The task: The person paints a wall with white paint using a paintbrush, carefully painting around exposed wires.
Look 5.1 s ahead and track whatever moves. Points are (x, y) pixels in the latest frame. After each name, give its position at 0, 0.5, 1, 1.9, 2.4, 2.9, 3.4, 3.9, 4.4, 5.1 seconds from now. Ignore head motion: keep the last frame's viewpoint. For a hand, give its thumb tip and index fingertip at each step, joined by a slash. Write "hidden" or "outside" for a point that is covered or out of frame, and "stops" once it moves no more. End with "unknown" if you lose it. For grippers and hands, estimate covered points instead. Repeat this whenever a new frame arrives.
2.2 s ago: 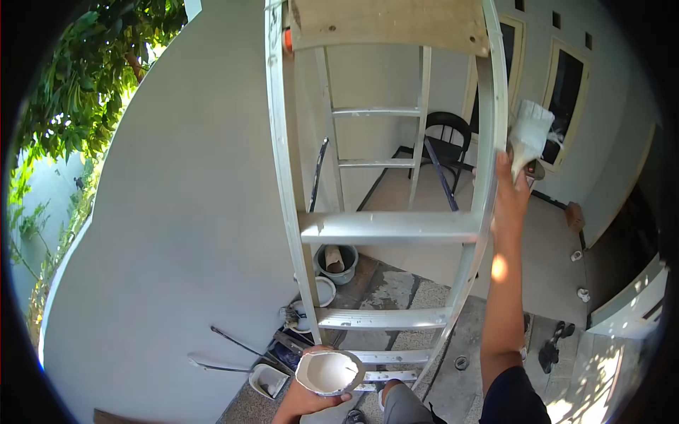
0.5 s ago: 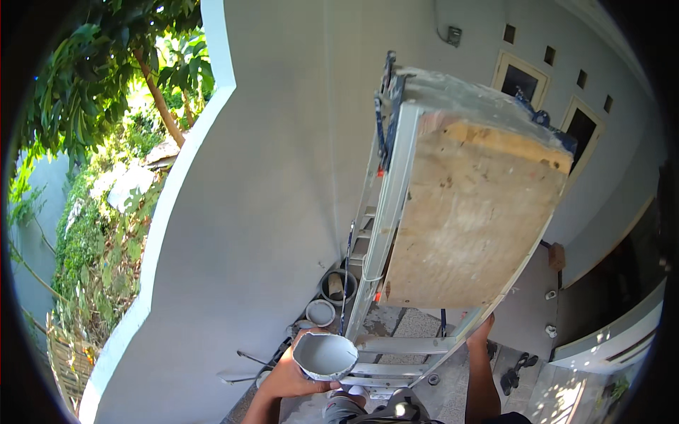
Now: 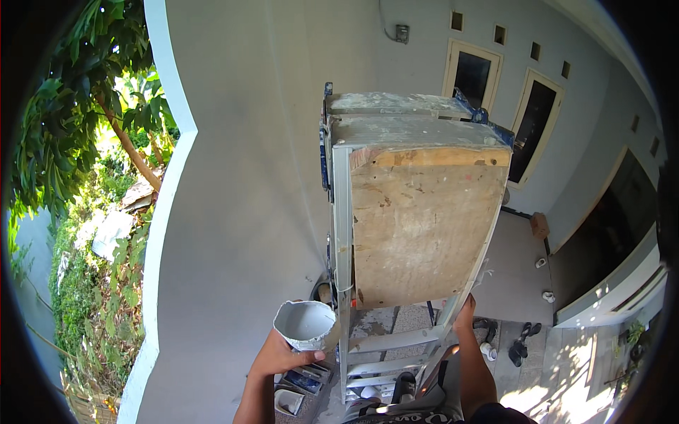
white paint-coated plastic cup: (307, 326) (301, 319) (301, 303) (366, 262) (383, 129) (365, 60) (372, 52) (375, 70) (381, 78) (381, 87)
paintbrush with orange-tipped handle: hidden hidden (532, 128) (458, 79) (454, 92) (456, 95) (456, 92) (460, 95) (465, 93) (466, 97)
left hand: (325, 356)/(314, 312) (316, 348)/(305, 306) (316, 336)/(306, 284) (375, 327)/(370, 224) (435, 178)/(377, 121) (402, 76)/(369, 64) (398, 61)/(366, 53) (396, 79)/(366, 71) (402, 87)/(370, 79) (401, 96)/(371, 90)
right hand: (468, 289)/(461, 286) (462, 288)/(452, 289) (515, 137)/(503, 139) (447, 90)/(440, 99) (443, 105)/(441, 117) (445, 108)/(447, 121) (447, 106)/(447, 119) (448, 108)/(449, 121) (452, 106)/(452, 118) (453, 110)/(454, 123)

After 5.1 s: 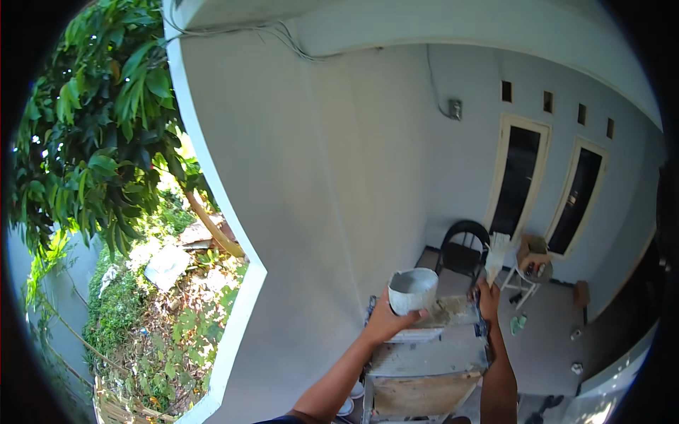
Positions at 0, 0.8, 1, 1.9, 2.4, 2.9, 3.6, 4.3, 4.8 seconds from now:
white paint-coated plastic cup: (413, 291) (408, 296) (410, 294) (408, 296) (390, 279) (373, 267) (357, 263) (374, 249) (372, 246)
paintbrush with orange-tipped handle: (493, 263) (480, 266) (478, 266) (460, 270) (452, 273) (445, 257) (440, 154) (357, 152) (366, 108)
left hand: (422, 313)/(407, 284) (424, 310)/(402, 286) (425, 309)/(403, 285) (424, 312)/(398, 289) (414, 297)/(382, 268) (405, 283)/(361, 252) (387, 280)/(332, 250) (404, 267)/(346, 230) (400, 264)/(344, 230)
right hand: (479, 277)/(477, 288) (471, 284)/(472, 292) (470, 283)/(472, 290) (459, 284)/(462, 296) (454, 286)/(461, 299) (462, 271)/(461, 272) (462, 122)/(458, 106) (372, 152)/(361, 135) (385, 102)/(379, 84)

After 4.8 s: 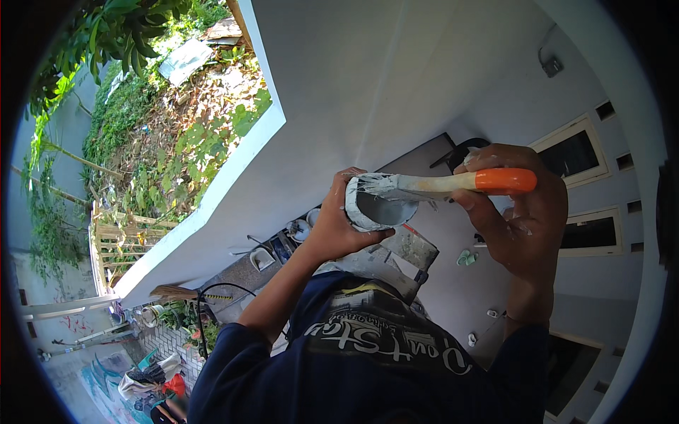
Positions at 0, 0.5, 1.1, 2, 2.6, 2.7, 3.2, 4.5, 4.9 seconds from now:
white paint-coated plastic cup: (380, 205) (386, 204) (388, 198) (395, 195) (400, 179) (400, 175) (368, 171) (354, 201) (352, 200)
paintbrush with orange-tipped handle: (437, 185) (425, 192) (453, 185) (467, 168) (491, 134) (498, 123) (471, 43) outside outside
left hand: (389, 233)/(367, 175) (395, 232)/(373, 171) (400, 229)/(379, 168) (404, 227)/(386, 165) (408, 218)/(388, 153) (408, 214)/(387, 150) (383, 203)/(355, 150) (368, 223)/(345, 181) (368, 223)/(348, 182)
right hand: (457, 196)/(472, 170) (438, 201)/(444, 170) (469, 197)/(486, 173) (497, 157)/(509, 135) (541, 127)/(545, 115) (553, 118)/(550, 112) (502, 78)/(491, 81) outside outside

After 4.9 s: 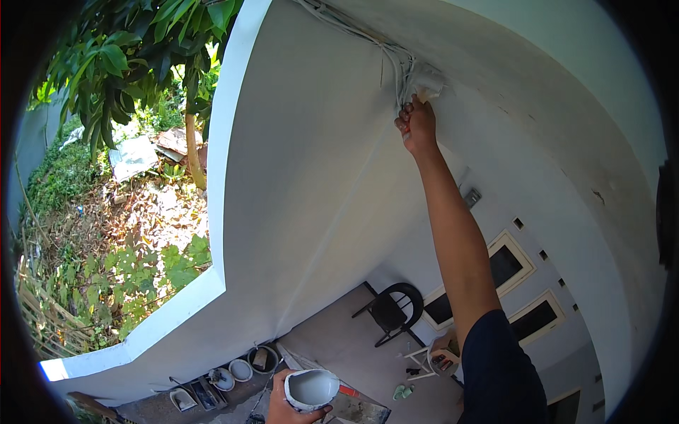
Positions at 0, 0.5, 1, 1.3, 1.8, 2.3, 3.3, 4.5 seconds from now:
paintbrush with orange-tipped handle: (424, 89) (430, 86) (425, 84) (386, 75) (434, 95) (368, 64) (351, 60) (426, 92)
right hand: (413, 94)/(414, 101) (416, 92)/(415, 97) (413, 92)/(413, 98) (386, 102)/(387, 93) (417, 104)/(415, 109) (371, 92)/(373, 80) (355, 91)/(356, 77) (414, 103)/(409, 102)

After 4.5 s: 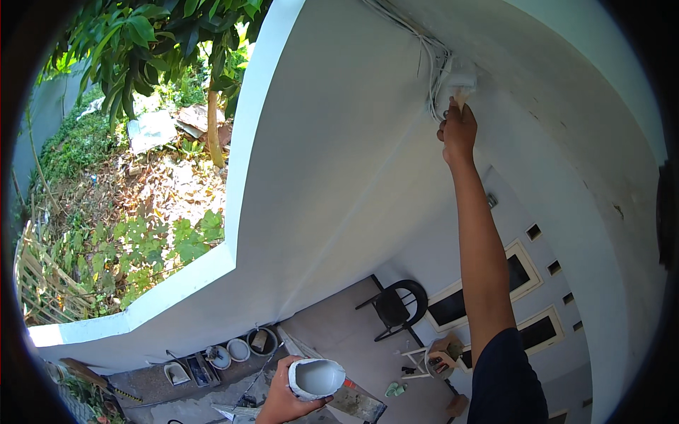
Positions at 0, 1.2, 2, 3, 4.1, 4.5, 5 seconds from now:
white paint-coated plastic cup: (316, 379) (322, 375) (325, 377) (314, 374) (331, 352) (332, 351) (336, 346)
paintbrush with orange-tipped handle: (460, 89) (446, 79) (430, 56) (441, 76) (347, 350) (373, 341) (404, 327)
left hand: (334, 400)/(305, 360) (336, 397)/(316, 357) (338, 400)/(318, 359) (326, 395)/(298, 354) (337, 376)/(309, 326) (340, 374)/(312, 325) (349, 371)/(321, 321)
right hand: (448, 98)/(443, 97) (430, 91)/(420, 92) (421, 82)/(417, 78) (432, 101)/(423, 102) (382, 349)/(392, 340) (406, 342)/(413, 330) (450, 330)/(447, 312)

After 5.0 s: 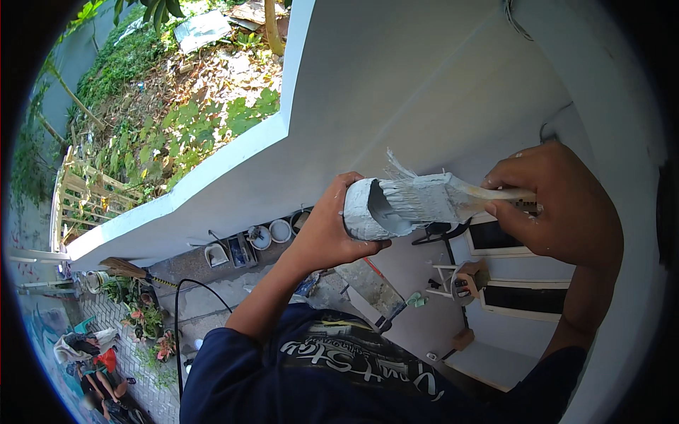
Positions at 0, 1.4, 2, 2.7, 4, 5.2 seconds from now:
white paint-coated plastic cup: (378, 211) (392, 214) (407, 197) (421, 203) (413, 192) (373, 212)
paintbrush with orange-tipped handle: (454, 197) (465, 213) (492, 190) (493, 187) (503, 174) (540, 12)
left hand: (384, 244)/(367, 180) (396, 248)/(383, 186) (409, 237)/(396, 170) (415, 239)/(411, 175) (413, 228)/(399, 163) (382, 244)/(360, 189)
right hand: (501, 215)/(501, 196) (509, 225)/(505, 210) (521, 206)/(519, 194) (530, 210)/(528, 193) (527, 193)/(520, 186) (536, 20)/(525, 15)

